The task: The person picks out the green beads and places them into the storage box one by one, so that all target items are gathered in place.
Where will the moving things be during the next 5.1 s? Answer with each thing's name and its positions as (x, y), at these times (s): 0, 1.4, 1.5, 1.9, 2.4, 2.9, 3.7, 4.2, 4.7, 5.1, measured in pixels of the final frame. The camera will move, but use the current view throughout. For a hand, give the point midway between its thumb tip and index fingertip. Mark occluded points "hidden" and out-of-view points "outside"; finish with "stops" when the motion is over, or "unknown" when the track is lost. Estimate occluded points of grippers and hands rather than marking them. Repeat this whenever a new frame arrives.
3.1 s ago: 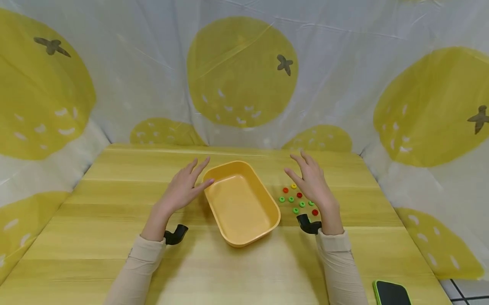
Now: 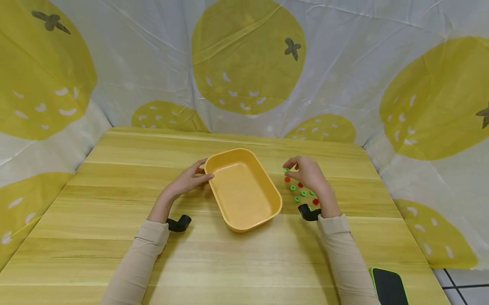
green bead: (287, 170) (219, 175) stops
green bead: (293, 187) (293, 187) (293, 187) (293, 187) (293, 187) (293, 187) (291, 188) (291, 184) (276, 164) (248, 155)
right hand: (279, 172) (213, 177) (213, 177) (213, 172) (227, 158) (258, 162) (285, 190) (285, 186) (269, 167) (240, 158)

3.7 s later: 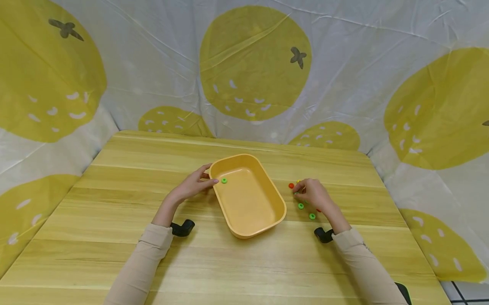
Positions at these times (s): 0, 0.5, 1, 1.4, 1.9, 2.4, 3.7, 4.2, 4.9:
green bead: (296, 194) (295, 190) (281, 170) (253, 161) (230, 170) (230, 177) stops
right hand: (289, 196) (289, 192) (274, 173) (245, 163) (224, 172) (222, 178) (246, 158) (287, 168) (296, 204)

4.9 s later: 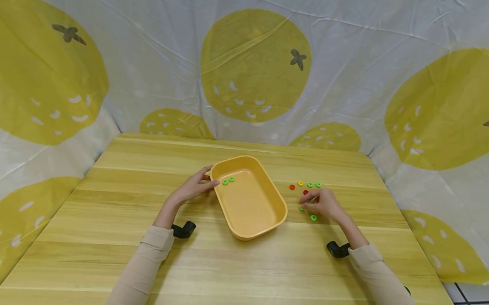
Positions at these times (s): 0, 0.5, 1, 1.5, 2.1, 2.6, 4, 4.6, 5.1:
green bead: (302, 208) (301, 207) (300, 188) (275, 165) (242, 161) (238, 173) (240, 177) stops
right hand: (297, 205) (295, 209) (294, 191) (268, 167) (235, 163) (231, 174) (231, 173) (246, 154) (279, 159)

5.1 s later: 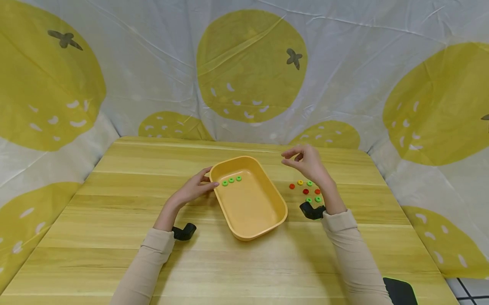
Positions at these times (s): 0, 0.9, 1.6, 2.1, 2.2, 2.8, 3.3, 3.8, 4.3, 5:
green bead: (309, 183) (309, 183) (310, 180) (293, 160) (288, 159) (259, 156) (247, 165) hidden hidden (246, 175)
right hand: (277, 159) (303, 179) (305, 181) (288, 162) (282, 160) (253, 158) (241, 167) (243, 169) (242, 172) (245, 163)

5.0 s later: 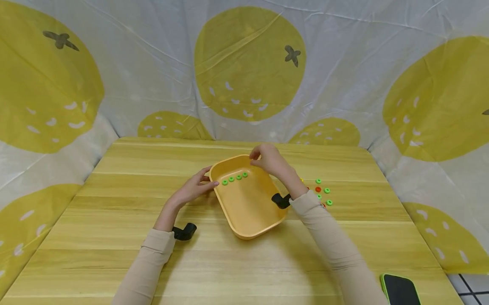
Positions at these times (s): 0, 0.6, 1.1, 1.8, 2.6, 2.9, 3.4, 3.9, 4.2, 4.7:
green bead: (309, 198) (309, 198) (309, 197) (306, 190) (266, 160) (248, 162) (229, 177) (227, 189) stops
right hand: (245, 162) (284, 177) (303, 197) (301, 192) (260, 162) (242, 164) (223, 179) (222, 190) (223, 190) (221, 183)

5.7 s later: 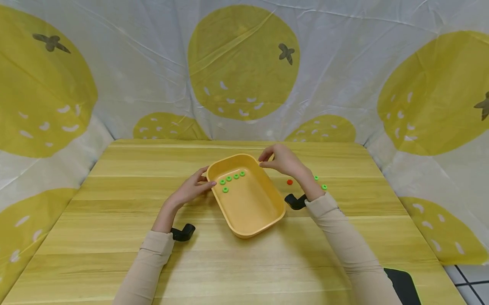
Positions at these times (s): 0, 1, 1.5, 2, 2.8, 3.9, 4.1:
green bead: (316, 194) (316, 194) (315, 193) (310, 187) (261, 158) hidden hidden
right hand: (254, 165) (303, 188) (310, 195) (305, 189) (254, 161) (225, 184) (225, 183)

